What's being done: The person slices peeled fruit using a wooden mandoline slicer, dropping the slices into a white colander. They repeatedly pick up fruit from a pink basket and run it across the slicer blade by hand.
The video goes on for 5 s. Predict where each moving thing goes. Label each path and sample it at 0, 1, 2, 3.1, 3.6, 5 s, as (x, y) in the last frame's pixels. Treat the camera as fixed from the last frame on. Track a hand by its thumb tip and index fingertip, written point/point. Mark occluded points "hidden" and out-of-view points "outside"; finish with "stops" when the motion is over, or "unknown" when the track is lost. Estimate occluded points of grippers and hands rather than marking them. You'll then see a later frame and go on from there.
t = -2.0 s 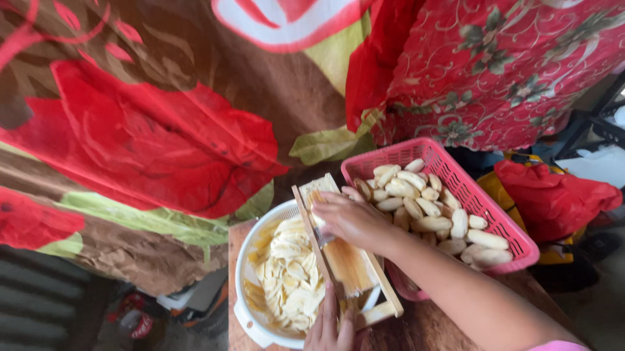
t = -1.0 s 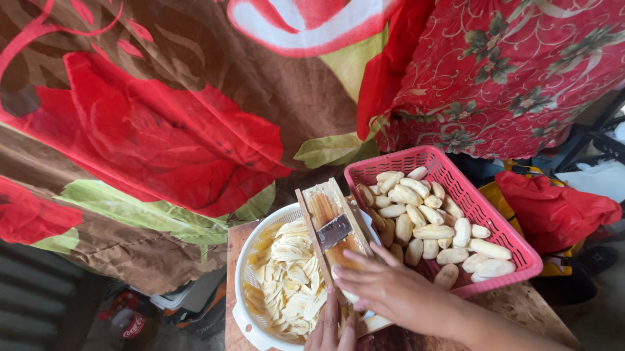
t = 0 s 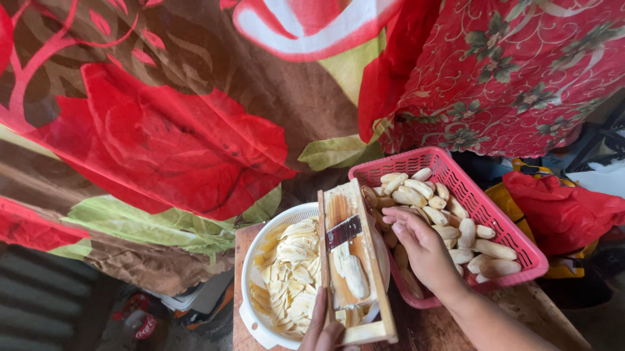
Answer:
peeled banana: (356, 278) (351, 256) (336, 261) (353, 256) (352, 263) (339, 215)
left hand: (360, 332)/(337, 322) (347, 324)/(338, 320) (357, 328)/(339, 320) (372, 329)/(354, 314) stops
right hand: (392, 232)/(382, 221) (352, 275)/(349, 249) (345, 279)/(342, 268) (353, 278)/(343, 255) (355, 285)/(344, 254) (340, 225)/(331, 209)

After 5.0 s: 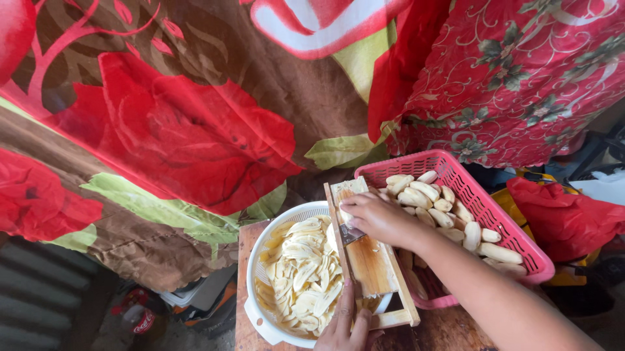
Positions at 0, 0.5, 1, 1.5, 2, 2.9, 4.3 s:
wooden mandoline slicer: (366, 252) (367, 253) (367, 252) (367, 251) (367, 252) (362, 255) (381, 251)
peeled banana: (347, 212) (356, 250) (347, 217) (358, 243) (358, 243) (347, 223) (379, 255)
left hand: (380, 327)/(362, 311) (381, 329)/(362, 311) (380, 329)/(362, 312) (380, 327)/(363, 308) (378, 331)/(362, 313) (375, 329)/(360, 307) (392, 327)/(379, 303)
right hand: (349, 221)/(340, 205) (359, 263)/(348, 242) (350, 234)/(342, 215) (361, 260)/(352, 237) (362, 259)/(354, 238) (345, 232)/(341, 215) (382, 269)/(375, 249)

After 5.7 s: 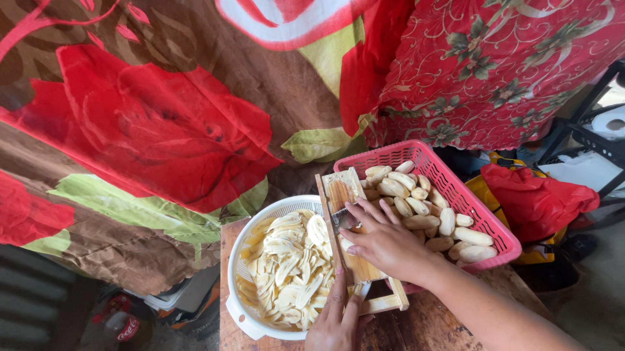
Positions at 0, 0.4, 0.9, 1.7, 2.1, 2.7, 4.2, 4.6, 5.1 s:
wooden mandoline slicer: (357, 242) (357, 242) (357, 243) (356, 242) (357, 242) (354, 242) (283, 224) (282, 233) (334, 245)
peeled banana: (348, 244) (345, 237) (342, 223) (341, 226) (357, 235) (345, 210) hidden hidden hidden
peeled banana: hidden hidden hidden hidden hidden hidden (469, 249) (469, 249) (441, 244)
left hand: (369, 319)/(355, 295) (369, 316)/(357, 295) (369, 318)/(357, 295) (369, 316)/(357, 296) (370, 319)/(359, 296) (367, 315)/(354, 296) (260, 307)/(259, 300) (272, 310)/(262, 297) (335, 306)/(324, 295)
right hand: (353, 254)/(343, 233) (346, 242)/(338, 223) (345, 224)/(337, 212) (340, 226)/(342, 222) (359, 237)/(361, 233) (346, 211)/(350, 204) (346, 312)/(339, 297) (362, 323)/(341, 319) (452, 242)/(444, 243)

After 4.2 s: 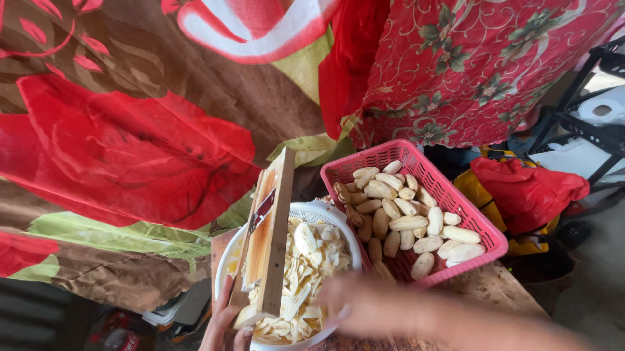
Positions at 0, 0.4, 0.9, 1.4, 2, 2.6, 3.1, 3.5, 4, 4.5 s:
wooden mandoline slicer: (266, 234) (265, 244) (320, 251) (322, 252) (321, 251) (331, 246) (333, 246) stops
peeled banana: (452, 250) (452, 250) (427, 243) (412, 236) (300, 244) (315, 241) (334, 274) (311, 221) (301, 201) (311, 225)
left hand: (245, 321)/(245, 314) (258, 322)/(248, 310) (324, 313)/(312, 302) (338, 321)/(325, 307) (348, 327)/(331, 307) (361, 318)/(344, 301) (359, 318)/(342, 301) (361, 321)/(343, 303) stops
right hand: (332, 321)/(325, 305) (348, 331)/(327, 329) (439, 239)/(431, 241) (420, 250)/(419, 232) (303, 252)/(304, 235) (318, 252)/(316, 231) (341, 286)/(331, 260) (318, 231)/(314, 220) (306, 197)/(313, 202) (307, 216)/(310, 222)

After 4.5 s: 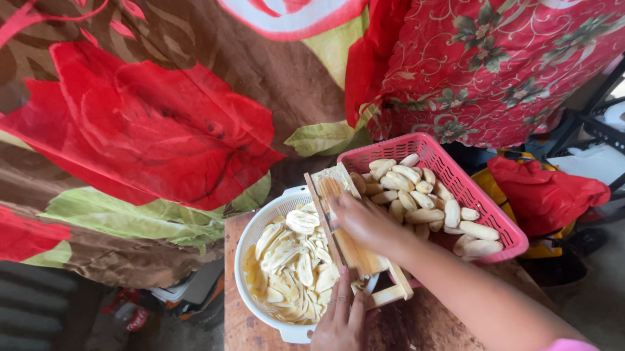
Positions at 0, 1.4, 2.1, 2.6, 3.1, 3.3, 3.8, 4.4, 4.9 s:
peeled banana: (335, 211) (331, 190) (335, 212) (330, 193) (334, 200) (335, 207) (331, 189) (333, 190) (360, 261)
right hand: (331, 202)/(332, 208) (335, 202)/(325, 185) (338, 228)/(329, 207) (331, 204)/(325, 190) (337, 210)/(331, 203) (337, 218)/(330, 204) (334, 201)/(327, 189) (336, 200)/(328, 189) (367, 272)/(355, 250)

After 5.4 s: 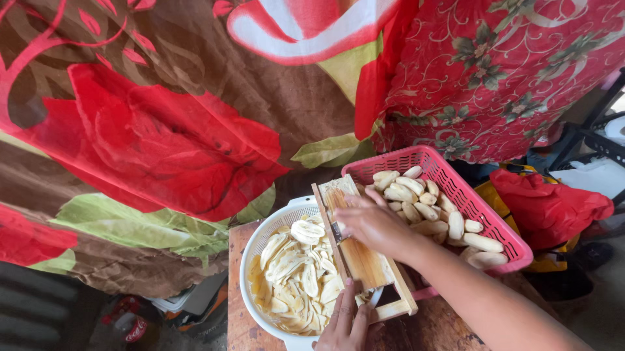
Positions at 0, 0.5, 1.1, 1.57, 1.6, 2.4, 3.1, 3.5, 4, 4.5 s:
peeled banana: (343, 223) (346, 241) (369, 285) (369, 285) (369, 285) (356, 249) (345, 223) (356, 265) (344, 223) (352, 252)
right hand: (345, 233)/(337, 221) (355, 257)/(341, 242) (359, 255)/(348, 243) (360, 243)/(349, 236) (361, 242)/(350, 235) (362, 262)/(347, 243) (350, 233)/(340, 216) (361, 279)/(349, 257) (348, 232)/(339, 224) (356, 261)/(347, 246)

